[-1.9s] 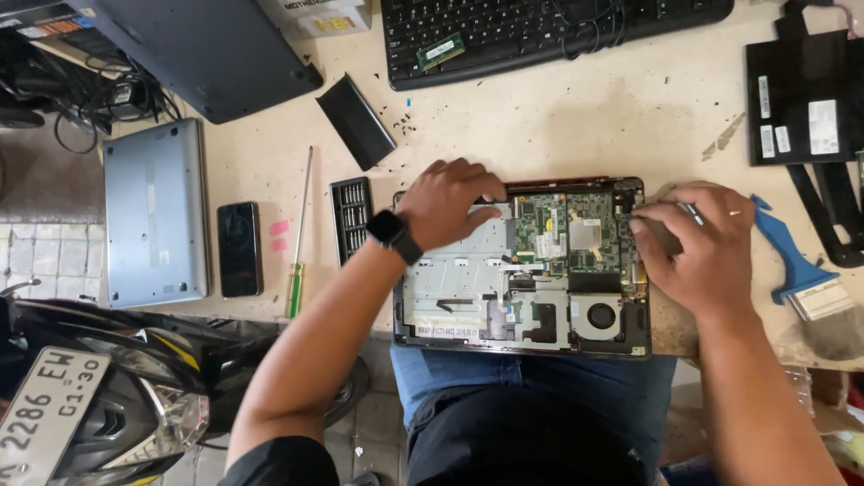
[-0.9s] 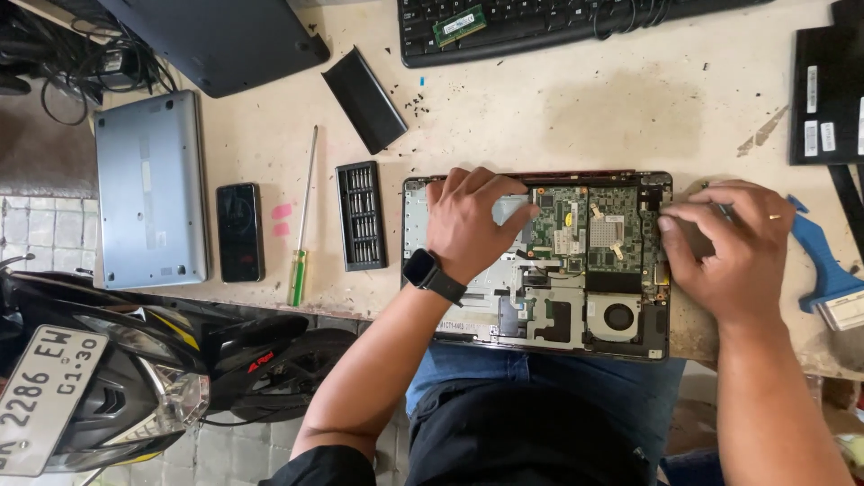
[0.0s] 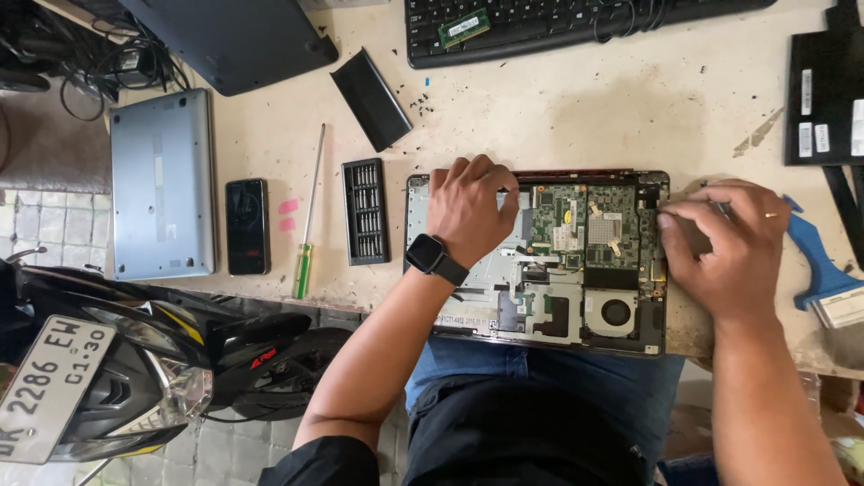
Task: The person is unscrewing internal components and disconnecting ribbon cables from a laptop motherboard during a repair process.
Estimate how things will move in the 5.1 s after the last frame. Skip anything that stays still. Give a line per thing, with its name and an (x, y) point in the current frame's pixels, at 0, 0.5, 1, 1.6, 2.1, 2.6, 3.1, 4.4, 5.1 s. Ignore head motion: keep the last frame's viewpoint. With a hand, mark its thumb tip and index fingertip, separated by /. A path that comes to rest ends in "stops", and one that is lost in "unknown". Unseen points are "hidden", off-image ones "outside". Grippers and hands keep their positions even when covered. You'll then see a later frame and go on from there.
left hand: (509, 188)/(511, 188) (522, 191)/(519, 184) (513, 194)/(515, 189) (450, 230)/(427, 191) (499, 212)/(502, 193) (515, 189)/(511, 194) (515, 185)/(522, 190) (502, 198)/(494, 194) (485, 172)/(492, 188)
right hand: (664, 213)/(668, 212) (666, 212)/(669, 212) (663, 213)/(669, 209) (681, 201)/(687, 207) (678, 204)/(687, 213) (675, 206)/(686, 218) (679, 203)/(683, 215) (638, 216)/(682, 200) (642, 219)/(682, 203)

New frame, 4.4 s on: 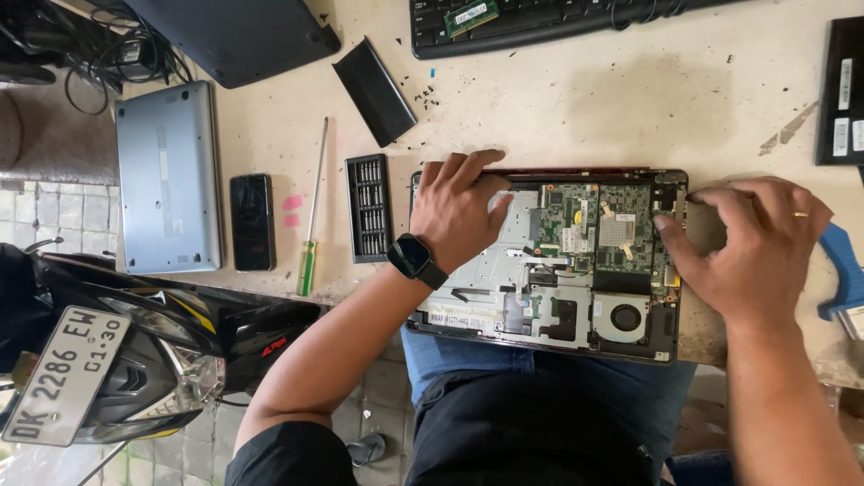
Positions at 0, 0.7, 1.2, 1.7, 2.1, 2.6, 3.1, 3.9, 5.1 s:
left hand: (509, 197)/(501, 192) (491, 171)/(499, 187) (498, 177)/(505, 188) (498, 173)/(504, 182) (534, 190)/(532, 185) (532, 192)/(534, 191) (538, 200)/(533, 187) (535, 197)/(532, 188) (521, 191)/(517, 187)

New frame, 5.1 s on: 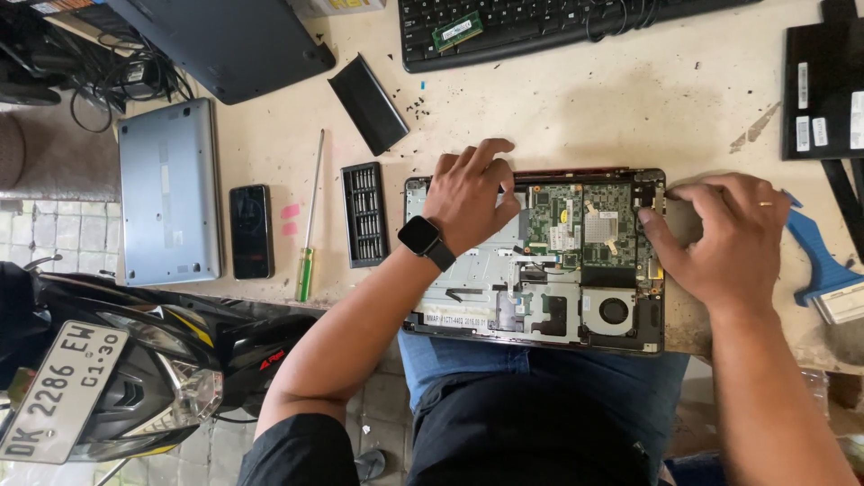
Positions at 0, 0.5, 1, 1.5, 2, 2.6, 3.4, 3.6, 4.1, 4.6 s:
left hand: (507, 194)/(504, 190) (511, 194)/(505, 192) (508, 187)/(505, 186) (516, 194)/(509, 185) (517, 196)/(520, 185) (506, 192)/(504, 191) (494, 221)/(483, 192) (455, 252)/(440, 224) (480, 273)/(457, 233) (547, 229)/(550, 203)
right hand: (642, 211)/(673, 197) (642, 213)/(673, 198) (641, 211)/(674, 198) (645, 207)/(673, 198) (641, 210)/(673, 197) (642, 210)/(675, 198) (655, 203)/(674, 195) (658, 201)/(677, 198) (681, 194)/(683, 190) (658, 178)/(658, 169)

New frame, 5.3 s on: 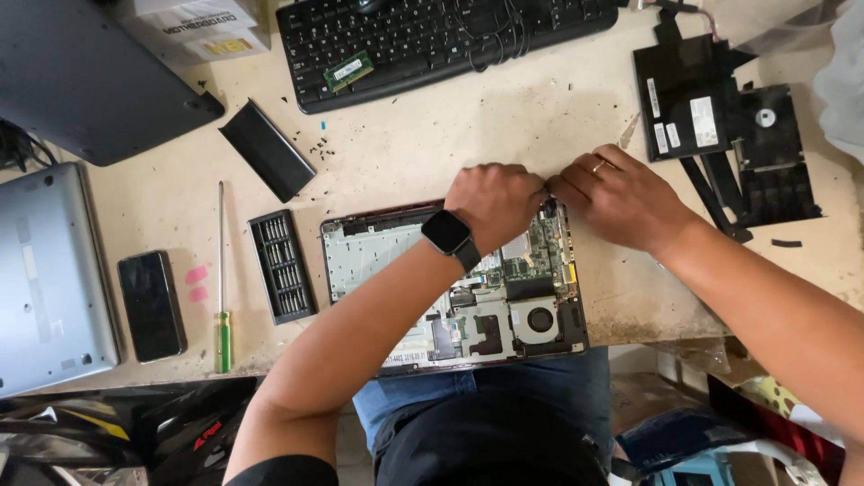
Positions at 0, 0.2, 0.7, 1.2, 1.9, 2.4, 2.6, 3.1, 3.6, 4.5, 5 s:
silver precision screwdriver: (627, 224) (621, 216) (607, 196) (629, 204) (594, 203) (590, 199) (588, 200) hidden hidden hidden hidden
right hand: (557, 194)/(567, 190) (558, 188)/(564, 188) (603, 195)/(612, 175) (637, 218)/(634, 197) (597, 204)/(589, 199) (597, 194)/(582, 196) (592, 195)/(579, 196) (574, 196)/(563, 184) (573, 194)/(569, 189) stops

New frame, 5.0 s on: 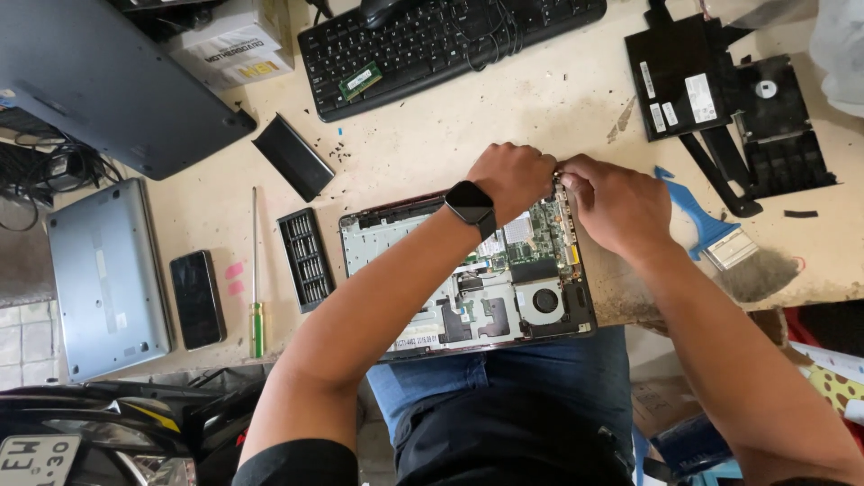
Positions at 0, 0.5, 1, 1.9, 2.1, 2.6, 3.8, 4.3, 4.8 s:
left hand: (549, 179)/(533, 182) (529, 166)/(538, 166) (538, 170)/(543, 170) (537, 174)/(536, 176) (535, 174)/(536, 175) (536, 181)/(538, 178) (531, 169)/(536, 165) (536, 172)/(539, 173) (547, 165)/(548, 165)
right hand: (573, 179)/(570, 178) (568, 179)/(560, 170) (565, 178)/(557, 169) (570, 173)/(563, 173) (569, 174)/(563, 171) (573, 176)/(564, 173) (553, 174)/(553, 166) (556, 176)/(562, 173) (623, 187)/(622, 164)

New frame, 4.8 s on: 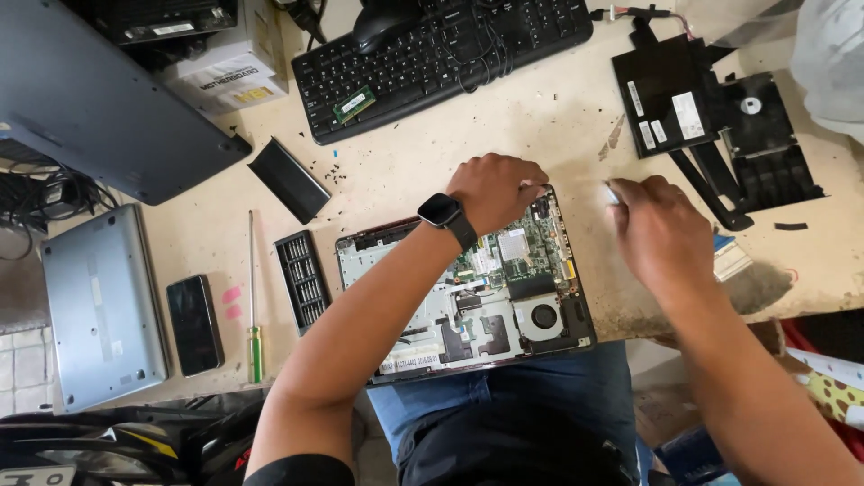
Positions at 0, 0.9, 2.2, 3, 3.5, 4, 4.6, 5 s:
left hand: (541, 185)/(542, 184) (357, 312)/(360, 298) (378, 347)/(383, 305) (352, 249)/(350, 237) (349, 240)/(357, 237) (356, 236)/(360, 250) (353, 233)/(367, 241) (460, 307)/(460, 289)
right hand: (617, 205)/(614, 182) (612, 204)/(602, 179) (582, 234)/(589, 212) (580, 231)/(586, 220) (569, 234)/(573, 222) (563, 239)/(569, 225) stops

